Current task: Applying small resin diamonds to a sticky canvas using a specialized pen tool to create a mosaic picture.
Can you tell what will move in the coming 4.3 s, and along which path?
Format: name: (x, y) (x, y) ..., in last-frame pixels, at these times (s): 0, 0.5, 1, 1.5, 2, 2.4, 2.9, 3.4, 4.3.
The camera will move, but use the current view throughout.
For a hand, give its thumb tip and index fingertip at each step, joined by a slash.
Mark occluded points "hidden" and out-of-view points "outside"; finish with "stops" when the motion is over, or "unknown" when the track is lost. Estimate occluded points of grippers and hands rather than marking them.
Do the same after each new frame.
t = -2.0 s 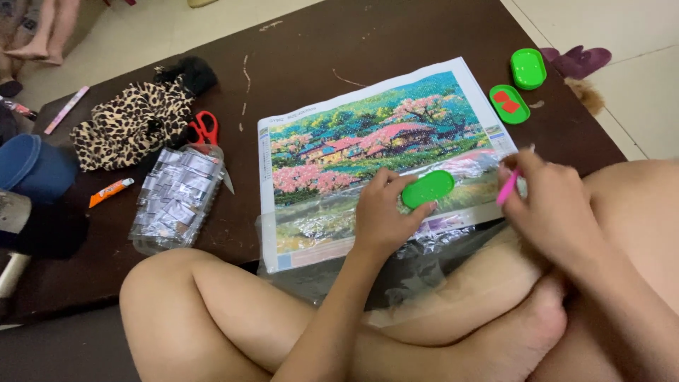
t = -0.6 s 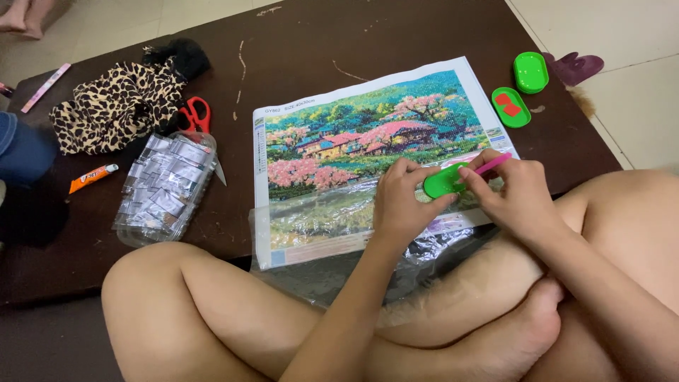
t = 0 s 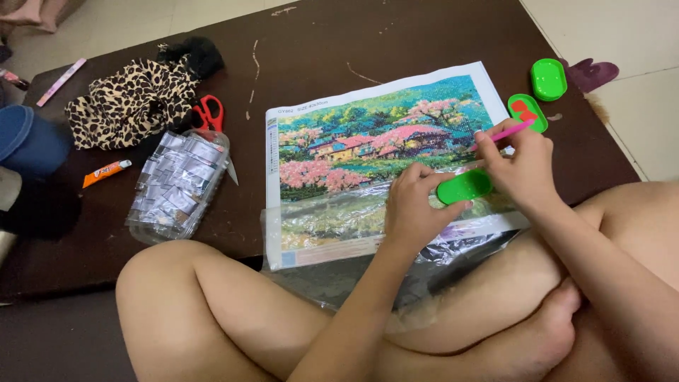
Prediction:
pink diamond painting pen: (503, 134) (498, 136) (495, 136) (475, 168) (474, 168) (475, 168) (427, 205) (403, 221) (500, 177)
left hand: (466, 204)/(452, 180) (464, 204)/(451, 180) (464, 204)/(452, 179) (466, 205)/(452, 181) (465, 208)/(451, 179) (464, 208)/(452, 179) (421, 176)/(425, 182) (456, 194)/(445, 193) (464, 206)/(454, 180)
right hand: (483, 138)/(485, 146) (479, 141)/(483, 148) (476, 141)/(479, 145) (472, 164)/(469, 163) (466, 160)/(467, 162) (466, 159)/(469, 162) (414, 203)/(407, 183) (413, 195)/(398, 192) (481, 185)/(488, 188)

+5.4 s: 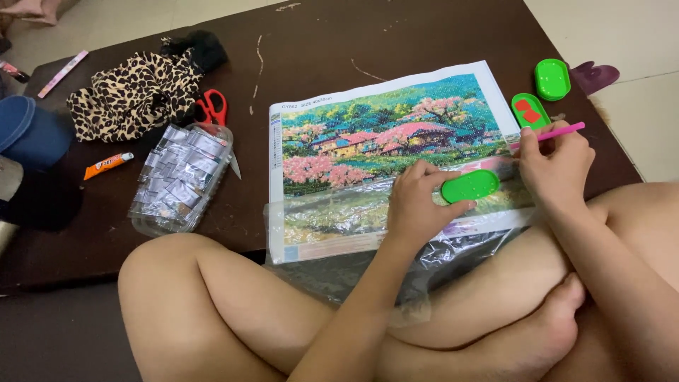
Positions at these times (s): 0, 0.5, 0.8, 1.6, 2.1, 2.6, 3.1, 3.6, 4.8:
pink diamond painting pen: (548, 135) (533, 136) (577, 127) (512, 164) (510, 165) (512, 164) (513, 167) (519, 163) (541, 183)
right hand: (529, 134)/(534, 144) (517, 137)/(525, 141) (559, 117)/(560, 118) (504, 158)/(511, 153) (502, 160)/(508, 155) (503, 157)/(512, 156) (503, 158)/(511, 158) (510, 155)/(517, 149) (515, 199)/(526, 183)

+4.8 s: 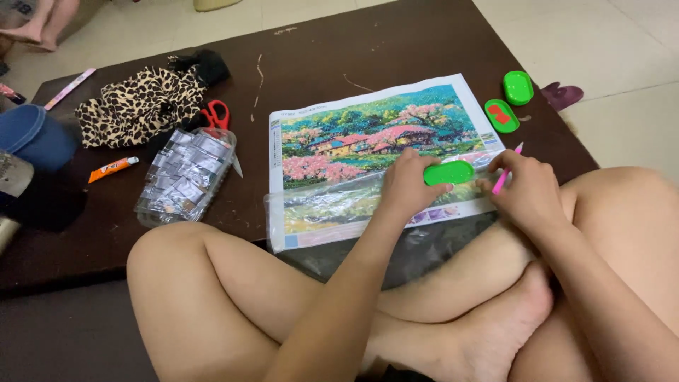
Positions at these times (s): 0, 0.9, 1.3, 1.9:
pink diamond painting pen: (506, 173) (479, 174) (477, 174) (477, 181)
left hand: (446, 189)/(435, 163) (354, 178)/(341, 154) (273, 164)/(256, 167) (251, 193)/(262, 192)
right hand: (485, 188)/(494, 173) (464, 203)/(457, 161) (459, 194)/(454, 167) (458, 199)/(456, 171)

